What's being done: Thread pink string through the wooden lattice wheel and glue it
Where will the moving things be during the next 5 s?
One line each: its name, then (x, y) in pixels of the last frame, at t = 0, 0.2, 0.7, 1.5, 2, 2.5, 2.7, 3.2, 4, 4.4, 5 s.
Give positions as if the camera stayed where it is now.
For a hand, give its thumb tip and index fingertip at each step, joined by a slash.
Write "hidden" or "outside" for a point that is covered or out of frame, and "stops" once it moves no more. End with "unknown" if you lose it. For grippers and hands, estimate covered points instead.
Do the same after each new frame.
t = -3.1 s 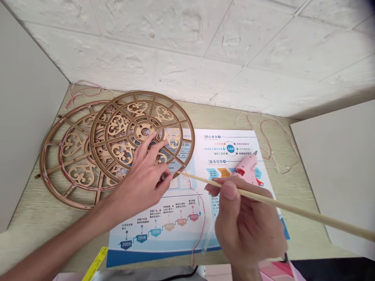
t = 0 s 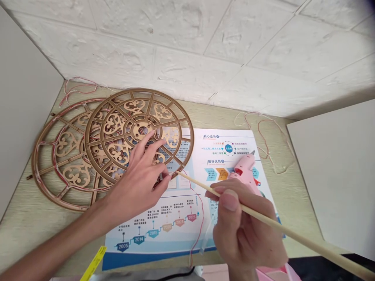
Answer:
long wooden stick: (246, 210) (241, 210) (240, 216) (232, 211) (236, 201) (233, 210) (234, 209) (252, 183) (240, 211) (233, 219) (237, 219)
right hand: (215, 192)/(209, 194) (218, 194)/(210, 197) (223, 199)/(212, 198) (215, 196)/(206, 196) (205, 185)/(201, 191) (213, 194)/(204, 199) (215, 194)/(205, 198) (228, 170)/(225, 183) (221, 197)/(213, 194) (225, 209)/(210, 203) (233, 218)/(218, 210)

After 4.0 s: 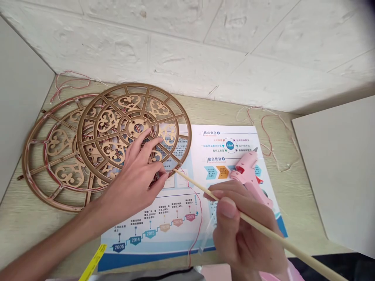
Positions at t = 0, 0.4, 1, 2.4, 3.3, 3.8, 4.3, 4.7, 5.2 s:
long wooden stick: (241, 216) (233, 224) (238, 223) (244, 223) (256, 172) (260, 202) (259, 193) (258, 188) (267, 205)
right hand: (220, 200)/(211, 197) (224, 212)/(208, 206) (234, 222)/(217, 214) (235, 221)/(222, 212) (237, 163)/(228, 177) (247, 189)/(235, 192) unknown

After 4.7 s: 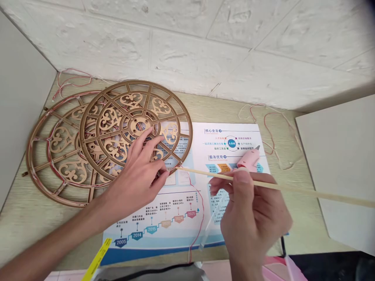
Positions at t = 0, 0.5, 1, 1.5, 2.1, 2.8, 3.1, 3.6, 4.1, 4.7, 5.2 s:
long wooden stick: (259, 184) (268, 201) (257, 211) (256, 213) (247, 195) (236, 195) (228, 188) (245, 211) (237, 227) (231, 236) (251, 229)
right hand: (237, 172)/(227, 181) (260, 189)/(248, 195) (239, 197)/(228, 195) (244, 199)/(231, 196) (238, 182)/(224, 188) (236, 184)/(223, 192) (234, 181)/(224, 186) (237, 199)/(227, 197) (217, 211)/(221, 207) (215, 219)/(214, 212) (247, 227)/(238, 213)

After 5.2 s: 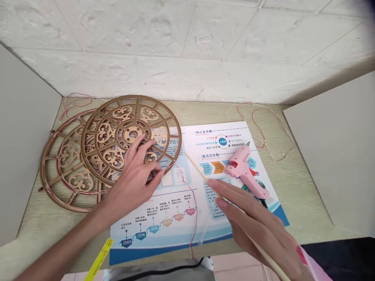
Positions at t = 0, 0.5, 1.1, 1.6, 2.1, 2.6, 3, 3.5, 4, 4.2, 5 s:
long wooden stick: (236, 217) (269, 184) (288, 164) (290, 169) stops
pink string: (195, 200) (195, 200) (195, 200) (194, 238) (180, 174) (182, 174) (182, 176) (181, 175) (182, 177) stops
left hand: (160, 169)/(158, 179) (161, 168)/(157, 175) (158, 167)/(153, 177) (159, 166)/(153, 178) (155, 171)/(154, 174) (155, 174)/(154, 176) stops

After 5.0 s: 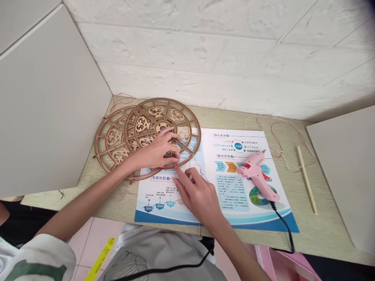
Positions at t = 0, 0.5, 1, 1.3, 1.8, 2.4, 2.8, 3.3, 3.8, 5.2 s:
wooden lattice wheel laced with pink string: (130, 140) (130, 140) (130, 140) (129, 143) (130, 143) (144, 144) stops
pink string: (200, 167) (199, 166) (212, 194) (212, 194) (212, 194) (212, 194) (212, 194) (212, 194) (203, 168) (201, 167)
left hand: (176, 160)/(176, 163) (175, 151)/(175, 152) (114, 167)/(107, 152) (114, 169)/(110, 150) (88, 163)/(82, 153) (113, 170)/(107, 157) (129, 152)/(128, 144) (183, 159)/(183, 158) (182, 162)/(182, 161) (177, 165)/(179, 166)
right hand: (177, 178)/(175, 168) (177, 179)/(174, 168) (199, 159)/(204, 146) (200, 144)/(206, 132) (193, 130)/(194, 130) (208, 135)/(208, 132) (204, 134)/(202, 134) (207, 138)/(207, 131) (186, 180)/(182, 168) (182, 181)/(177, 170)

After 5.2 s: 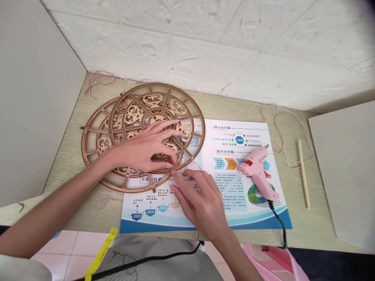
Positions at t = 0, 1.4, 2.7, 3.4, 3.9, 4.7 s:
pink string: (198, 166) (211, 182) stops
left hand: (170, 165)/(172, 166) (142, 162)/(144, 161) (142, 170)/(144, 171) (144, 171)/(144, 170) (139, 170)/(145, 174) (139, 178)/(143, 168)
right hand: (176, 185)/(170, 172) (151, 189)/(148, 173) (150, 190)/(147, 176) (150, 191)/(147, 175) (151, 192)/(148, 178) (149, 189)/(146, 176)

